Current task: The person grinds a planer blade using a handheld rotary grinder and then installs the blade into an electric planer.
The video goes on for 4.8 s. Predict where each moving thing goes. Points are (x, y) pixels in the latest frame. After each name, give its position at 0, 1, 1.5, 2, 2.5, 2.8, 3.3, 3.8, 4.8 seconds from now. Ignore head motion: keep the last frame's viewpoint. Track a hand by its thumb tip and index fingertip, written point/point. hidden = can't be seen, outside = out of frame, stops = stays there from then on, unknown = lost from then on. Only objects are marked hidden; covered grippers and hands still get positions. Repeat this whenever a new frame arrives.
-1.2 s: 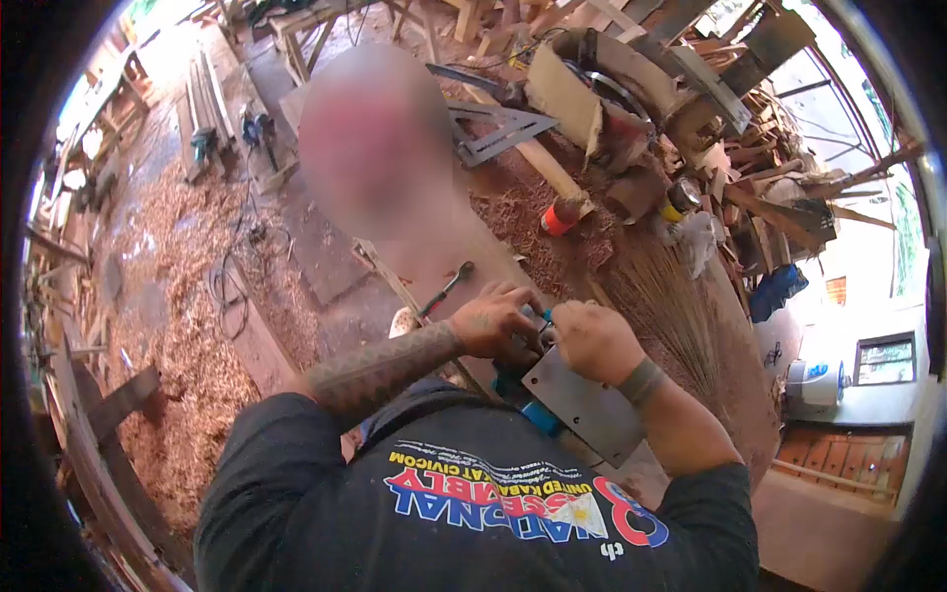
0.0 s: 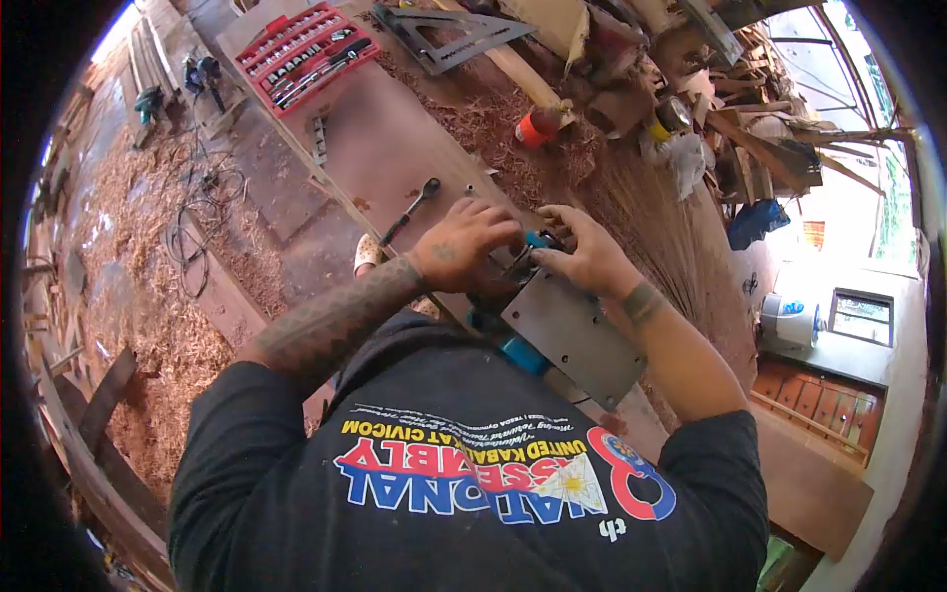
small metal bolt: hidden (360, 168) (497, 294) hidden hidden hidden hidden hidden hidden
left hand: (505, 283)/(517, 251) (378, 178)/(376, 170) (489, 304)/(502, 291) (494, 311)/(500, 298) (492, 311)/(501, 299) (495, 311)/(499, 296) (494, 316)/(505, 298) (490, 314)/(506, 293) (503, 279)/(521, 222)
right hand: (537, 256)/(543, 211) (529, 271)/(539, 231) (528, 273)/(539, 234) (527, 272)/(540, 233) (527, 273)/(539, 234) (529, 272)/(542, 237) (527, 271)/(543, 238) (528, 271)/(541, 238) (528, 274)/(535, 240)

